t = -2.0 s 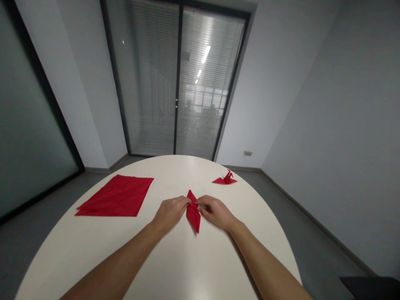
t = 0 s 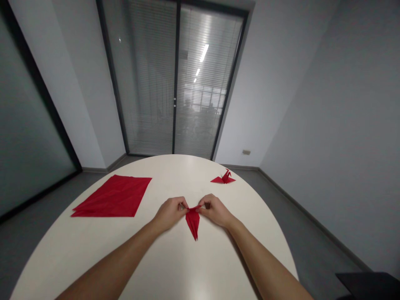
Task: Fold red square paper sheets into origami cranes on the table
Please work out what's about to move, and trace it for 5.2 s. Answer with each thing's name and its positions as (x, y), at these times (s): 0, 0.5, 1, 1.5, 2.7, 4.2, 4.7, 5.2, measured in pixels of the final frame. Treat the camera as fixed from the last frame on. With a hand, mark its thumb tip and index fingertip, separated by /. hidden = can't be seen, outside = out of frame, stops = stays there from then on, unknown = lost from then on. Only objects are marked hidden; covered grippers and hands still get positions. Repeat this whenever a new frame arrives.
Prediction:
red origami paper crane: (193, 220) (194, 221) (193, 223) (191, 223) (193, 226) (195, 212) (193, 211) (194, 208)
left hand: (187, 210)/(188, 211) (183, 212)/(187, 213) (183, 213)/(188, 215) (183, 212)/(185, 217) (188, 213)/(190, 210) (195, 204)/(195, 202) (193, 203)/(192, 201) (193, 200)/(190, 199)
right hand: (197, 209)/(198, 210) (199, 211)/(197, 212) (199, 212)/(198, 212) (202, 215)/(199, 218) (198, 218)/(195, 219) (197, 203)/(196, 199) (197, 206)/(195, 195) (197, 204)/(192, 200)

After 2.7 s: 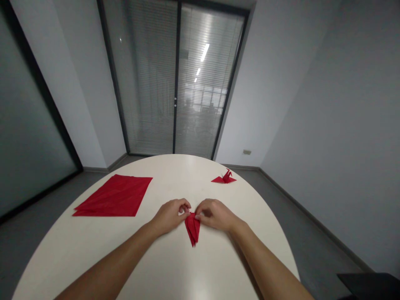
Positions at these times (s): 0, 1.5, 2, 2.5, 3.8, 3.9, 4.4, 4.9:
red origami paper crane: (193, 226) (195, 212) (193, 211) (194, 208) (194, 206) (194, 206) (194, 210) (195, 212)
left hand: (188, 213)/(190, 210) (196, 204)/(195, 202) (193, 203)/(193, 201) (193, 200)/(191, 199) (194, 200)/(194, 196) (193, 200)/(193, 195) (194, 201)/(194, 201) (196, 207)/(195, 204)
right hand: (198, 219)/(195, 219) (197, 203)/(197, 199) (198, 206)/(195, 195) (197, 204)/(192, 200) (199, 203)/(196, 202) (199, 203)/(196, 202) (199, 207)/(195, 208) (200, 209)/(196, 210)

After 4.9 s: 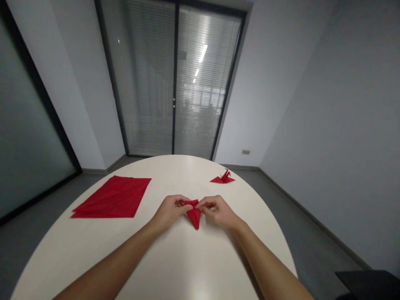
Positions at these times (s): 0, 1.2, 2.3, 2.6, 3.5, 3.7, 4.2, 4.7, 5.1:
left hand: (195, 207)/(194, 204) (193, 207)/(195, 202) (193, 203)/(193, 201) (194, 202)/(194, 203) (194, 202)/(190, 203) (192, 207)/(188, 202) (187, 214)/(192, 212) (188, 219)/(190, 220) (188, 217)/(188, 218)
right hand: (200, 209)/(195, 210) (199, 202)/(197, 201) (196, 200)/(201, 196) (196, 201)/(200, 198) (195, 206)/(194, 200) (193, 210)/(192, 202) (196, 213)/(191, 212) (202, 221)/(191, 215) (202, 215)/(193, 215)

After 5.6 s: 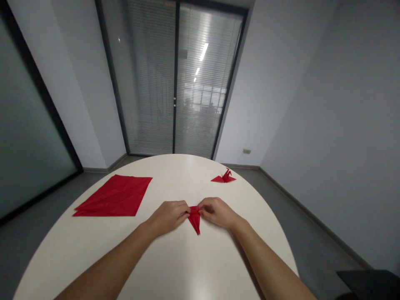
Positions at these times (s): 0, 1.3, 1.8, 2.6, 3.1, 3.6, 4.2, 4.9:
red origami paper crane: (194, 218) (194, 217) (194, 216) (189, 215) (191, 205) (195, 198) (193, 203) (195, 205)
left hand: (188, 214)/(190, 216) (187, 215)/(194, 212) (189, 216)/(195, 213) (184, 203)/(189, 203) (187, 201)/(189, 200) (194, 203)/(191, 197) (193, 200)/(188, 202) (193, 202)/(191, 203)
right hand: (202, 212)/(196, 212) (203, 214)/(193, 210) (201, 212)/(194, 210) (199, 217)/(192, 198) (197, 207)/(192, 201) (199, 197)/(197, 200) (198, 200)/(199, 201) (200, 201)/(198, 201)

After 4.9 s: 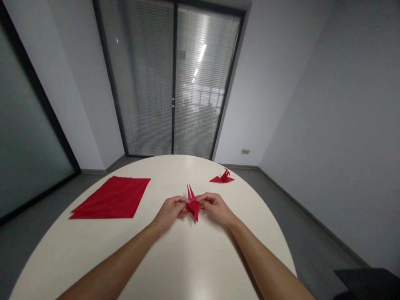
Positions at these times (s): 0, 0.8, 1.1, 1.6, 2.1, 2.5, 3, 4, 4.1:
left hand: (192, 203)/(189, 204) (193, 202)/(189, 201) (192, 203)/(189, 201) (190, 203)/(191, 206) (191, 203)/(192, 207) (189, 202)/(190, 205) (188, 200)/(190, 200) (186, 214)/(190, 198) (187, 212)/(189, 198)
right hand: (198, 202)/(196, 202) (195, 204)/(197, 193) (195, 202)/(197, 194) (194, 202)/(194, 204) stops

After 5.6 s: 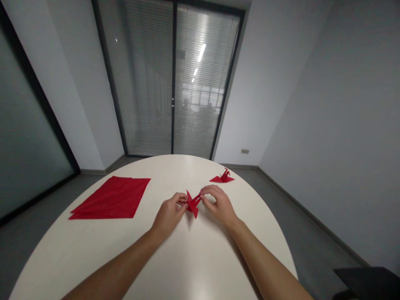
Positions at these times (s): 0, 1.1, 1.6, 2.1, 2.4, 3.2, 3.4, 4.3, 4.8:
left hand: (186, 204)/(188, 199) (186, 205)/(189, 200) (188, 206)/(188, 200) (185, 206)/(186, 202) (186, 208)/(190, 205) stops

